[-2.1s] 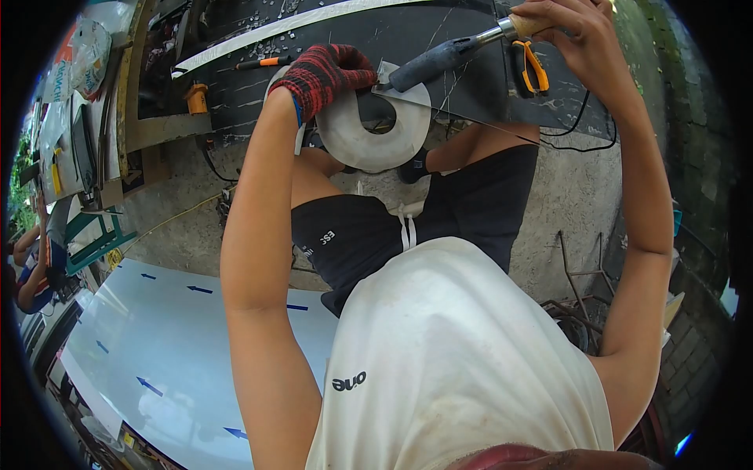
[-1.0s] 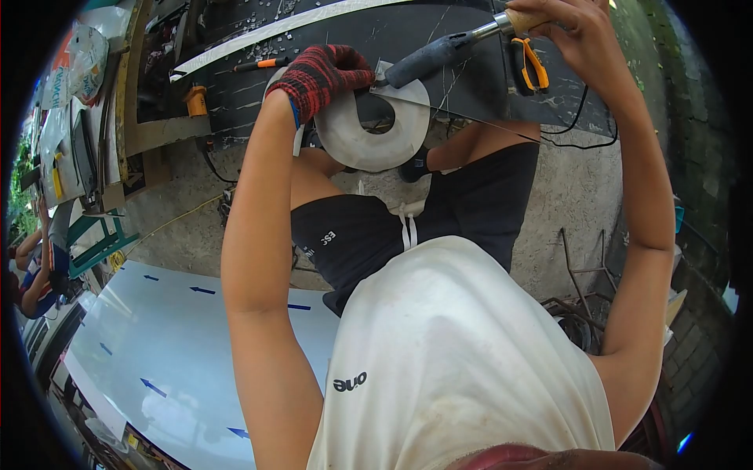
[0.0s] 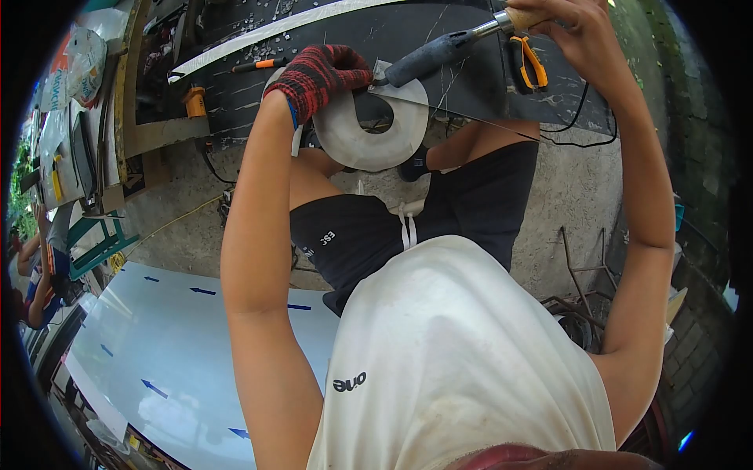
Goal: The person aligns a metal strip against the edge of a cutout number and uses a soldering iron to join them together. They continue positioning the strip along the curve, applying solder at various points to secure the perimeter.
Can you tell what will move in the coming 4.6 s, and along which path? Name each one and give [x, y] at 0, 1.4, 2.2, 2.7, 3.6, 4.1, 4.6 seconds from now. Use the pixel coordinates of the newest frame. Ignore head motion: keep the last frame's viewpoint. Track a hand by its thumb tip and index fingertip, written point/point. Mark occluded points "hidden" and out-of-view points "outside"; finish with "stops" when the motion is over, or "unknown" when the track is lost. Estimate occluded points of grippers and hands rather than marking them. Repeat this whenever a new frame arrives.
wooden-handled soldering iron: [473, 34] [577, 19] [572, 21] [576, 33] stops
thin metal edging strip: [482, 121] [491, 124] [484, 121] [484, 121] [473, 133] [470, 142] [470, 148]
right hand: [553, 23]/[523, 9] [573, 48]/[580, 42] [565, 45]/[580, 45] [530, 76]/[533, 61] [441, 121]/[434, 111] [436, 129]/[433, 118] [438, 128]/[433, 118]

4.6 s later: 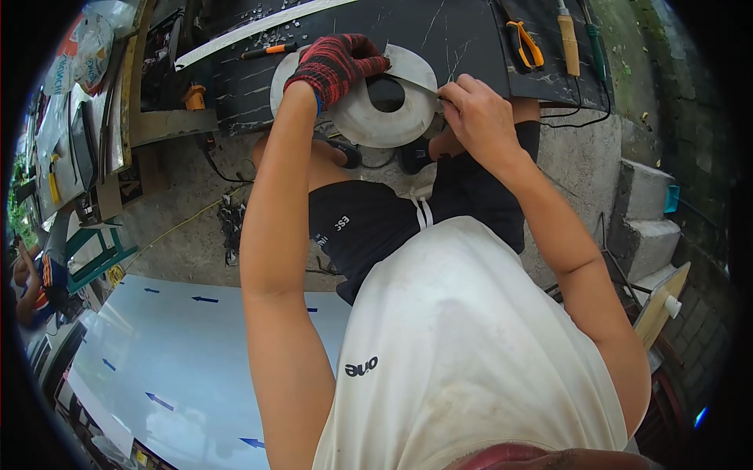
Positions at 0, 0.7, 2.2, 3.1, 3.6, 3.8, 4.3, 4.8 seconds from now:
S-shaped metal cutout: [344, 106] [356, 95] [365, 87] [365, 85] [366, 86] [365, 86] [362, 88] [356, 84]
thin metal edging strip: [480, 122] [484, 124] [486, 149] [470, 186] [480, 164] [482, 156] [497, 128] [504, 140]
left hand: [384, 67]/[372, 59] [392, 110]/[379, 92] [393, 77]/[401, 68] [395, 78]/[396, 68] [349, 84]/[354, 63] [354, 93]/[352, 71] [375, 72]/[379, 46] [401, 50]/[413, 36]
right hand: [449, 105]/[445, 96] [450, 104]/[450, 98] [452, 119]/[455, 111] [435, 125]/[441, 119] [446, 117]/[453, 111] [440, 112]/[447, 104] [439, 89]/[443, 80] [408, 74]/[421, 69]

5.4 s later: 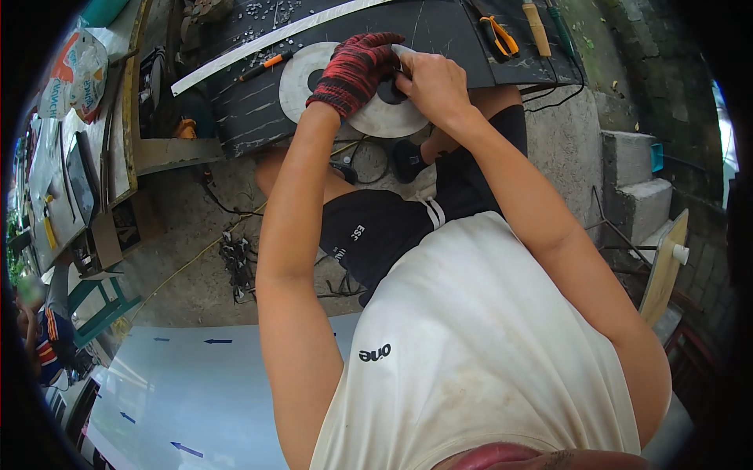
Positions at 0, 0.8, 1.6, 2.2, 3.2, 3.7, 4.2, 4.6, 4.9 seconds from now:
S-shaped metal cutout: [351, 92] [352, 92] [351, 91] [355, 89] [359, 89] [364, 90] [420, 110] [478, 156] [439, 153]
thin metal edging strip: [492, 135] [485, 142] [471, 159] [490, 167] [500, 163] [494, 171] [520, 206] [499, 248] [441, 272]
left hand: [389, 64]/[398, 52] [391, 71]/[398, 61] [395, 76]/[399, 67] [391, 75]/[401, 66] [522, 193]/[515, 180] [515, 190]/[510, 182] [522, 193]/[521, 186] [514, 222]/[510, 215] [463, 277]/[445, 255]
right hand: [398, 77]/[404, 69] [414, 82]/[423, 77] [406, 83]/[419, 78] [447, 116]/[458, 114] [470, 134]/[480, 130] [501, 131]/[500, 135] [530, 157]/[524, 154] [514, 174]/[504, 169] [472, 167]/[465, 160]

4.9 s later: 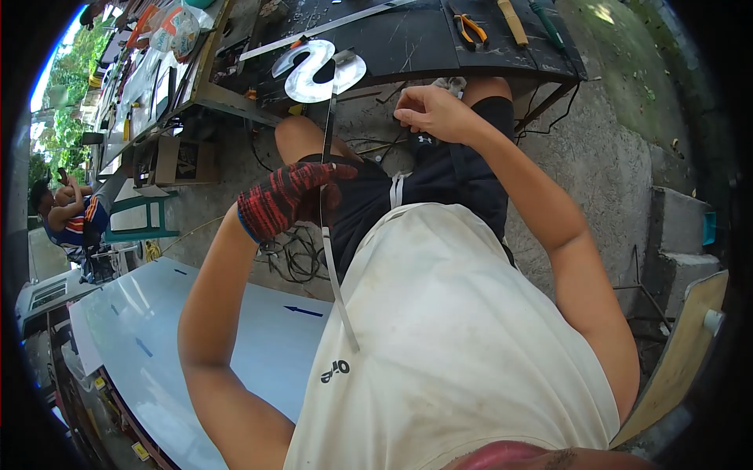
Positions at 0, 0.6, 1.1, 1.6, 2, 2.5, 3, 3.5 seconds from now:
S-shaped metal cutout: [311, 69] [288, 84] [306, 87] [332, 68] [347, 63] [348, 58] stops
thin metal edging strip: [325, 170] [297, 209] [330, 178] [345, 158] [360, 137] [362, 131] [364, 124] [352, 128]
left hand: [328, 166]/[349, 174] [302, 170]/[325, 178] [337, 222]/[342, 208] [328, 210]/[330, 190] [361, 159]/[344, 140] [371, 91]/[366, 77] stops
right hand: [394, 112]/[399, 113] [346, 190]/[350, 193] [346, 105]/[346, 113] [377, 86]/[376, 94] [391, 82]/[392, 93] [395, 83]/[403, 87] stops

